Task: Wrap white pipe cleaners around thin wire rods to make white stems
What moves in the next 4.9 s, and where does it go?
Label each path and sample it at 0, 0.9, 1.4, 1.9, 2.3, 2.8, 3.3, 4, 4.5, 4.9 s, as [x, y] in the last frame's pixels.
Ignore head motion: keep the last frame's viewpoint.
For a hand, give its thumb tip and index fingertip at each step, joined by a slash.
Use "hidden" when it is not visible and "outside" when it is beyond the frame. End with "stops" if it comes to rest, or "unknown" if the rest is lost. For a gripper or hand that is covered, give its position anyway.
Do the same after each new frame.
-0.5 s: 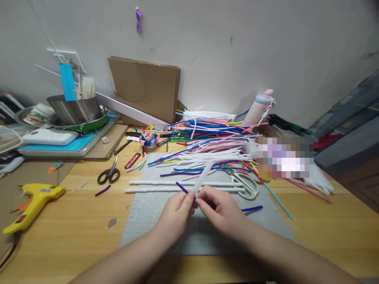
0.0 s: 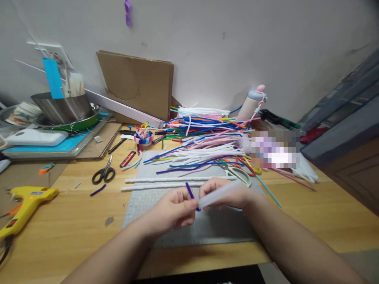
purple pipe cleaner: [196, 205] [197, 207] [199, 203] [199, 213] [197, 207] [202, 213] [199, 204] [200, 219] [199, 196] [197, 194]
translucent hot glue stick: [204, 202] [202, 205] [204, 208] [206, 212] [207, 211] [208, 209] [204, 214] [198, 222] [203, 188] [196, 194]
left hand: [201, 199]/[197, 209] [198, 203]/[189, 220] [201, 202]/[190, 212] [201, 212]/[185, 225] [202, 207]/[189, 217] [200, 210]/[187, 225] [201, 204]/[190, 214] [197, 216]/[195, 232] [199, 195]/[196, 194] [197, 194]/[194, 196]
right hand: [202, 204]/[204, 208] [201, 213]/[200, 219] [207, 207]/[207, 213] [200, 214]/[205, 218] [205, 210]/[208, 214] [204, 214]/[204, 217] [208, 202]/[211, 205] [206, 222]/[199, 222] [202, 196]/[202, 199] [197, 195]/[197, 199]

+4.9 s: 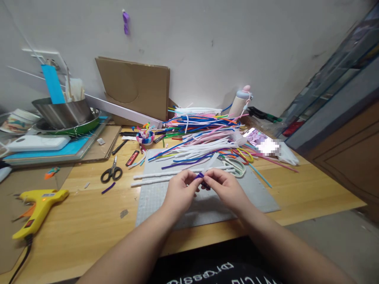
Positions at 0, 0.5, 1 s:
translucent hot glue stick: [202, 178] [195, 184] [195, 187]

